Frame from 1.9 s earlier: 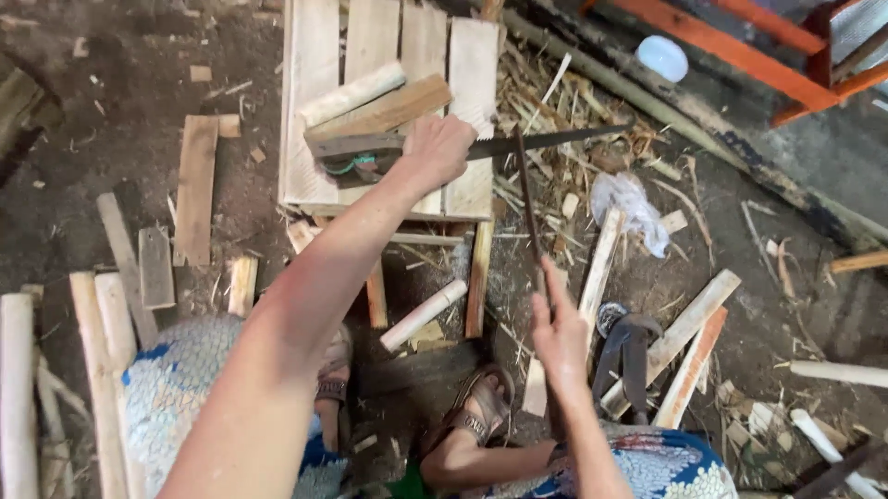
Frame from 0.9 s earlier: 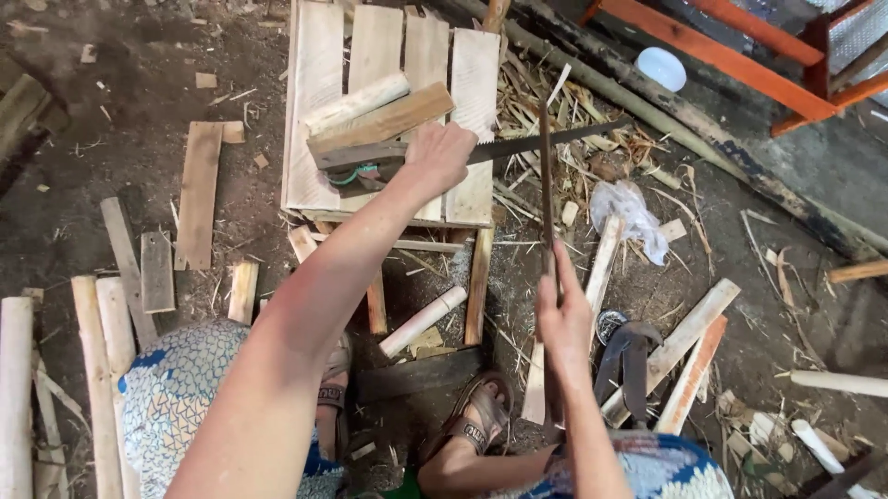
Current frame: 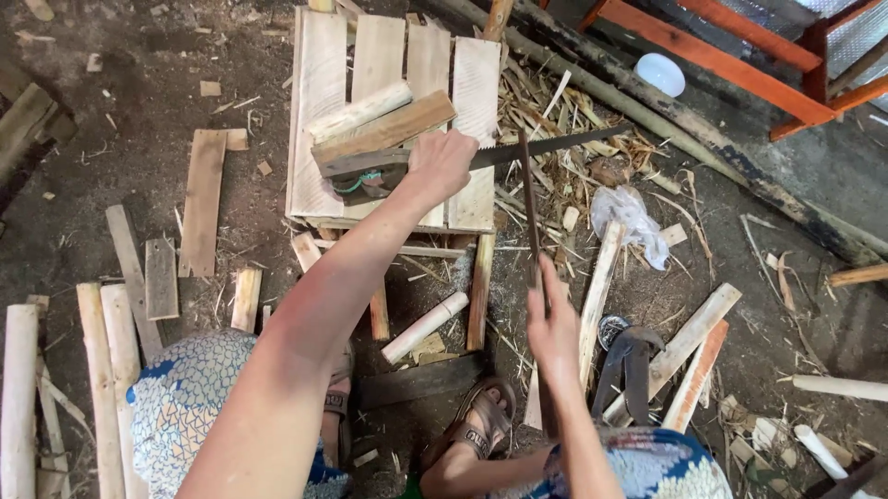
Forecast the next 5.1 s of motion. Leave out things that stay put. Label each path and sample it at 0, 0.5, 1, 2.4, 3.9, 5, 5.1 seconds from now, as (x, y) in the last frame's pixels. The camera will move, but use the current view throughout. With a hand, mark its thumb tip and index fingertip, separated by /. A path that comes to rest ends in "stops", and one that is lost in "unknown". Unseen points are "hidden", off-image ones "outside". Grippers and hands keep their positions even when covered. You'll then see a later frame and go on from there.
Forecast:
long metal file with handle: (537, 266) (539, 236) (555, 270) (546, 231) (535, 288) (545, 234) (545, 236)
left hand: (456, 171)/(456, 169) (456, 172)/(455, 169) (455, 171)/(456, 169) (454, 171)/(454, 172) (442, 159)/(455, 169) (458, 171)/(461, 170) (458, 171)/(460, 170)
right hand: (527, 292)/(537, 251) (540, 255)/(548, 218) (549, 301)/(558, 259) (547, 253)/(556, 220) (528, 312)/(540, 274) (541, 254)/(553, 217) (537, 261)/(549, 221)

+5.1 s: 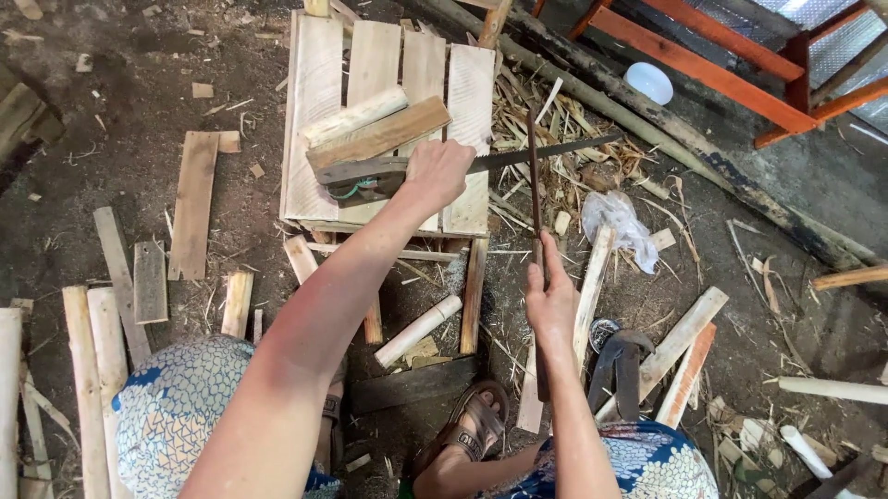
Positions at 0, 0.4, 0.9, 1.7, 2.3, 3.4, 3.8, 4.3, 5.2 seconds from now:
long metal file with handle: (538, 243) (542, 289) (544, 238) (564, 277) (549, 247) (552, 231) (550, 262) (536, 293) (548, 248)
left hand: (452, 178)/(454, 177) (451, 177)/(450, 174) (450, 175)/(454, 177) (448, 174)/(454, 177) (449, 174)/(450, 173) (448, 173)/(452, 170) (447, 175)/(452, 176) (432, 155)/(446, 166) (448, 163)/(448, 164)
right hand: (530, 267)/(543, 228) (542, 311)/(553, 275) (546, 261)/(553, 230) (557, 307)/(565, 266) (550, 272)/(559, 237) (555, 274)/(565, 240) (546, 287)/(558, 255) (532, 315)/(544, 284) (539, 276)/(553, 239)

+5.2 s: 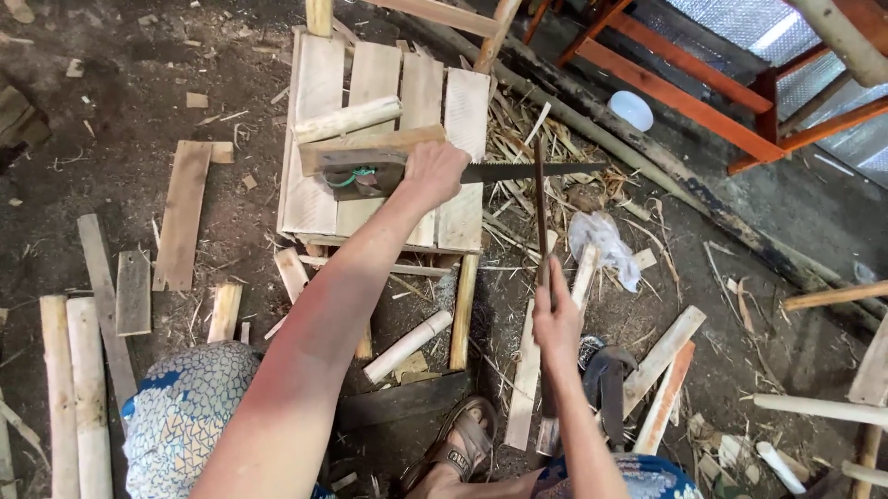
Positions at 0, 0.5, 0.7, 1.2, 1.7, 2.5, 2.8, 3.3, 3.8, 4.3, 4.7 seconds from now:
long metal file with handle: (544, 263) (554, 247) (549, 242) (567, 264) (551, 245) (565, 255) (553, 243) (554, 258) (523, 319) (577, 250) (563, 257)
right hand: (535, 290)/(549, 255) (556, 270)/(566, 240) (546, 264)/(557, 235) (561, 291)/(572, 260) (542, 271)/(555, 238) (561, 279)/(573, 249) (554, 264)/(563, 235) (552, 283)/(564, 256) (521, 349)/(535, 314) (575, 275)/(586, 247) (565, 280)/(575, 251)

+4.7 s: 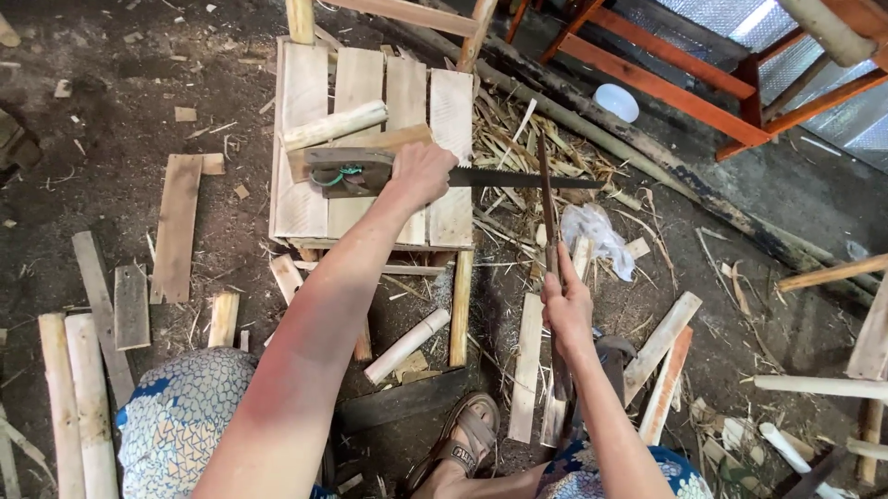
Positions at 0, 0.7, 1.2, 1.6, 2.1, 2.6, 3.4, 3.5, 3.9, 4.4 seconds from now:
long metal file with handle: (551, 249) (546, 291) (550, 233) (568, 263) (555, 235) (558, 245) (558, 231) stops
right hand: (554, 273)/(563, 243) (545, 312)/(554, 283) (552, 254)/(560, 226) (563, 287)/(574, 259) (555, 258)/(565, 230) (557, 269)/(566, 241) (558, 253)/(567, 226) stops

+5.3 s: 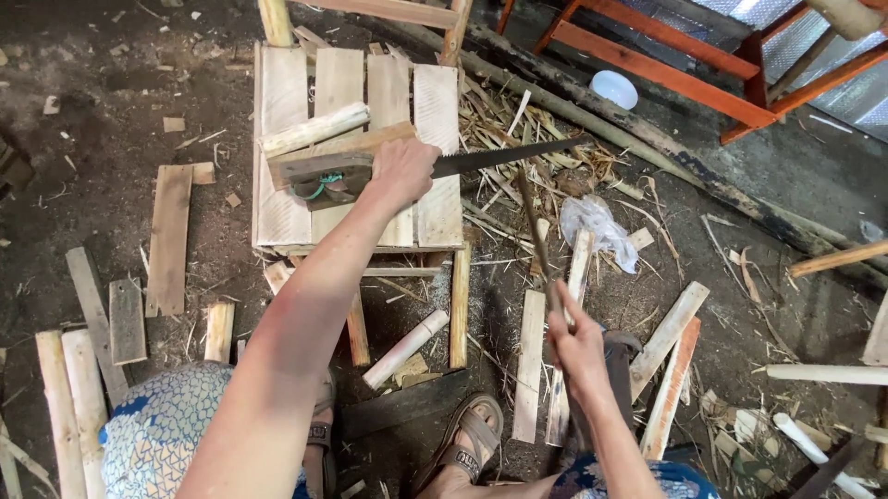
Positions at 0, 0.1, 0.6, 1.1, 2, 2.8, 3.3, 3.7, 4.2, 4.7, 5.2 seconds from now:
long metal file with handle: (551, 284) (564, 263) (550, 239) (558, 289) (557, 225) (549, 234) (557, 236) (542, 252) (533, 230) (544, 250) (530, 271)
right hand: (551, 309)/(559, 278) (559, 289)/(569, 258) (551, 264)/(560, 231) (554, 315)/(557, 279) (554, 248)/(566, 222) (549, 261)/(560, 234) (553, 262)/(565, 234) (540, 277)/(551, 247) (534, 259)/(545, 229) (538, 277)/(551, 246) (534, 306)/(542, 274)

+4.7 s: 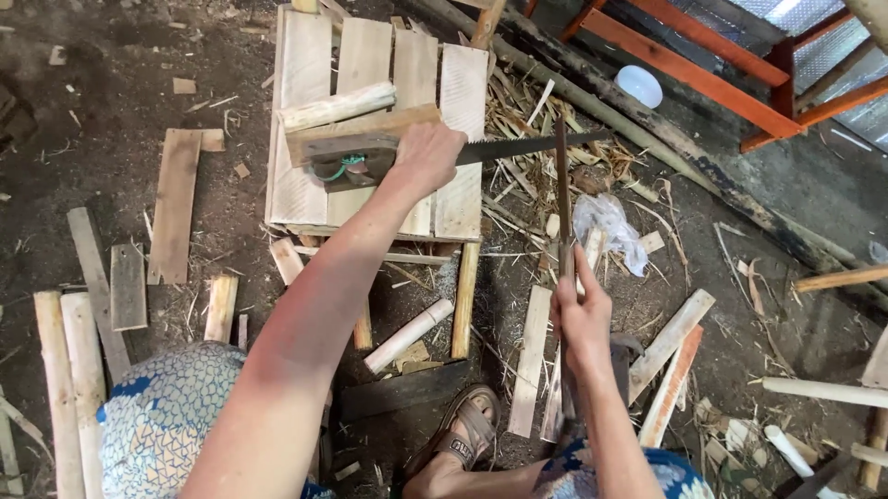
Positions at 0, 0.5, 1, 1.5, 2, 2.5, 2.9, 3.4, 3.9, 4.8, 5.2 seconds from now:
long metal file with handle: (566, 249) (550, 269) (541, 236) (533, 231) (547, 254) (527, 292) (518, 250) (512, 230) (555, 207) (574, 215) (590, 264)
right hand: (559, 277)/(574, 246) (552, 306)/(562, 273) (540, 266)/(553, 233) (534, 262)/(545, 229) (542, 290)/(557, 254) (529, 320)/(541, 285) (518, 282)/(530, 247) (514, 263)/(524, 229) (554, 236)/(565, 203) (569, 229)/(580, 199) (586, 282)/(597, 251)

